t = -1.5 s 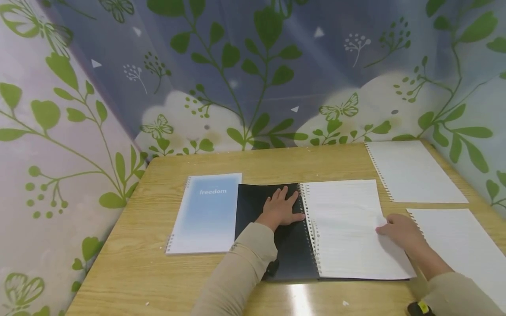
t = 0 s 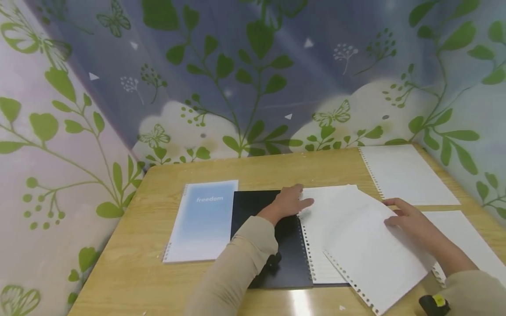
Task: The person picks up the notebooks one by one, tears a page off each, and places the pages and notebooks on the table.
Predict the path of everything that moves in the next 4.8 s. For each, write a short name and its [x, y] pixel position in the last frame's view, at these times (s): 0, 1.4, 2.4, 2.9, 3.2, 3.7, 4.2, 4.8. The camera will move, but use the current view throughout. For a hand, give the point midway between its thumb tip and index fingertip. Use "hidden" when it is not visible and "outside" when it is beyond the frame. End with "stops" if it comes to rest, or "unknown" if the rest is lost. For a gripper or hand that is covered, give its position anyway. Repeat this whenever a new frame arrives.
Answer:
white lined notebook page: [376, 248] [315, 180] [300, 165] stops
left hand: [305, 191] [269, 195] [265, 182] [266, 186] [266, 188] [265, 190] [264, 190] [236, 196]
right hand: [376, 208] [359, 191] [330, 180] [327, 185] [328, 186] stops

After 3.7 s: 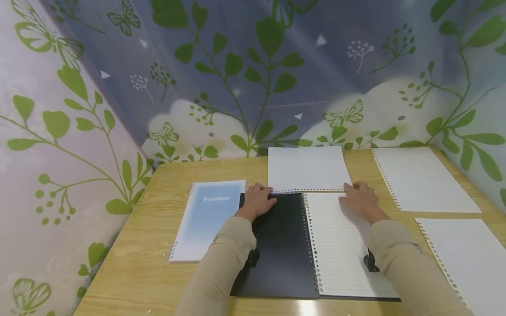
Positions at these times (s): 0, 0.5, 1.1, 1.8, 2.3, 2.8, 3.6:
black spiral notebook: [311, 241] [311, 241] [311, 241] [310, 242] [310, 241] [311, 241] [338, 239]
left hand: [273, 191] [272, 191] [243, 197] [243, 208] [247, 187] [276, 194] [318, 213]
right hand: [338, 189] [338, 189] [338, 192] [336, 225] [329, 214] [312, 187] [331, 175]

